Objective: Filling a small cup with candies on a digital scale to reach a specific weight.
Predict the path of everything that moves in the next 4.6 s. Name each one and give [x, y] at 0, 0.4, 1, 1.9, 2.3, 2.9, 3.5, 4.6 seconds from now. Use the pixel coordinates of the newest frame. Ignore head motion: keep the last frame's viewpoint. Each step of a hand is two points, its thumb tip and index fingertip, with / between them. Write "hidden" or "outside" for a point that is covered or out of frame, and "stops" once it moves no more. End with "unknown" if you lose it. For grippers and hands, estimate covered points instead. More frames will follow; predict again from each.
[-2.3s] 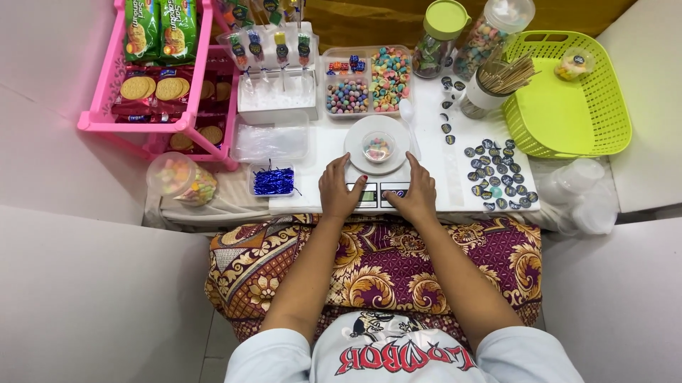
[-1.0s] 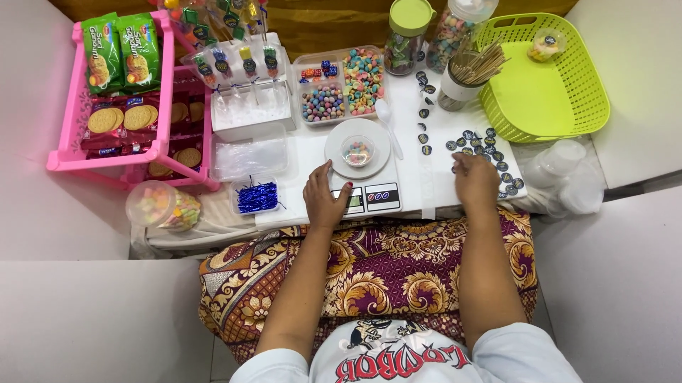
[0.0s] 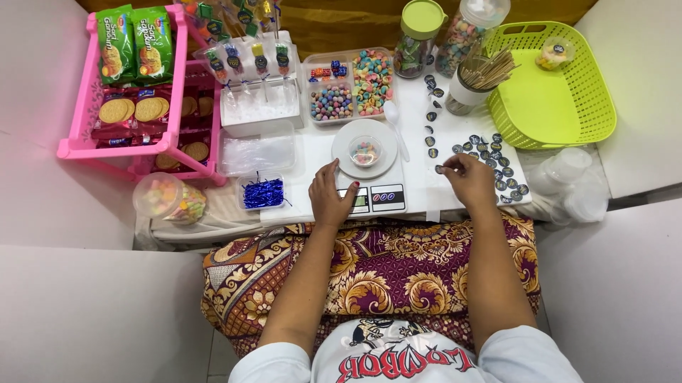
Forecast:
round dark label sticker: [440, 169] [369, 150] [365, 150] stops
left hand: [356, 182]/[336, 160] [357, 182]/[337, 160] [358, 183]/[337, 160] [357, 183]/[336, 157] [359, 184]/[341, 157] [356, 181]/[334, 156] [343, 179]/[330, 156] [346, 178]/[331, 157]
right hand: [444, 172]/[443, 167] [376, 149]/[369, 140] [378, 146]/[368, 145] [389, 152]/[368, 151] [390, 151]/[367, 149] [379, 140]/[383, 128] [379, 197]/[397, 153] [381, 161]/[395, 144]

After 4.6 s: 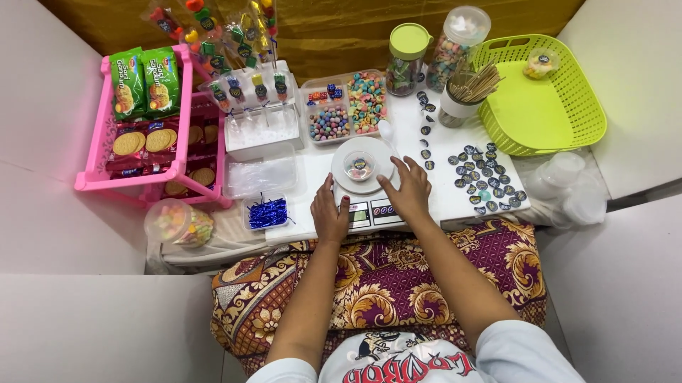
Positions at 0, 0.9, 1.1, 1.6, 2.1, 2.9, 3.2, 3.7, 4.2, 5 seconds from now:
small lidded cup of candies: [359, 166] [519, 123] [524, 116] [539, 96] [515, 61] stops
round dark label sticker: [359, 164] [520, 121] [525, 114] [541, 93] [517, 59] stops
small clear plastic cup: hidden hidden hidden hidden hidden [576, 161] [592, 147] [584, 160] [526, 146] [425, 170]
clear plastic cup stack: hidden hidden hidden hidden hidden [581, 159] [598, 145] [588, 159] [532, 149] [481, 151]
left hand: [346, 194]/[330, 174] [329, 189]/[323, 175] [335, 191]/[327, 175] [338, 209]/[330, 195] [337, 213]/[328, 198] [339, 188]/[332, 176] [341, 186]/[334, 173] [339, 187]/[332, 173] [342, 187]/[332, 172] [411, 174]/[420, 174]
right hand: [378, 176]/[391, 159] [534, 123]/[537, 123] [540, 115]/[542, 115] [550, 102]/[551, 101] [555, 79]/[560, 74] [568, 162]/[585, 141] [592, 149]/[611, 131] [579, 151]/[582, 141] [554, 140]/[538, 135] [492, 154]/[491, 136]

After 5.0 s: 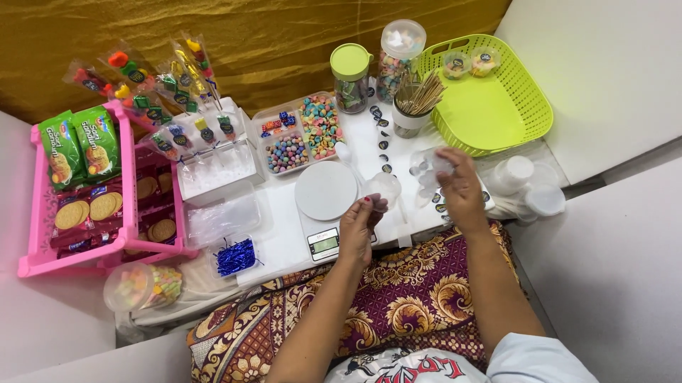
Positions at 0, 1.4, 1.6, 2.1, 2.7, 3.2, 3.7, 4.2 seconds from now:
small clear plastic cup: [382, 191] [326, 194] [323, 193] [317, 192] [319, 195] [323, 193] [308, 191] [307, 191]
clear plastic cup stack: [430, 167] [517, 166] stops
white plastic spoon: [351, 165] [351, 165] [351, 165] [346, 161] [344, 145] [328, 140] [333, 143] [335, 143]
left hand: [368, 198]/[377, 195] [351, 207]/[334, 194] [342, 215]/[321, 187] [308, 208]/[312, 195] [322, 209]/[309, 193] [325, 211]/[309, 189] [319, 213]/[293, 188] [291, 225]/[289, 192]
right hand: [440, 172]/[436, 153] [371, 189]/[363, 175] [365, 189]/[357, 170] [375, 174]/[369, 163] [369, 148]/[367, 139] [349, 135]/[348, 136] [359, 137]/[354, 138] [367, 137]/[362, 137]

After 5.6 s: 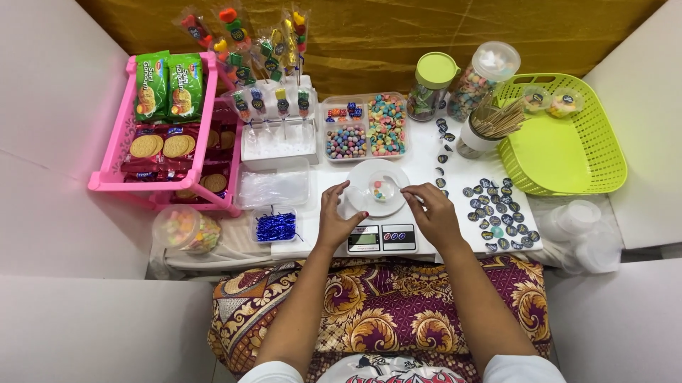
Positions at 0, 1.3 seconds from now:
left hand: [365, 217]/[348, 184] [360, 204]/[348, 172]

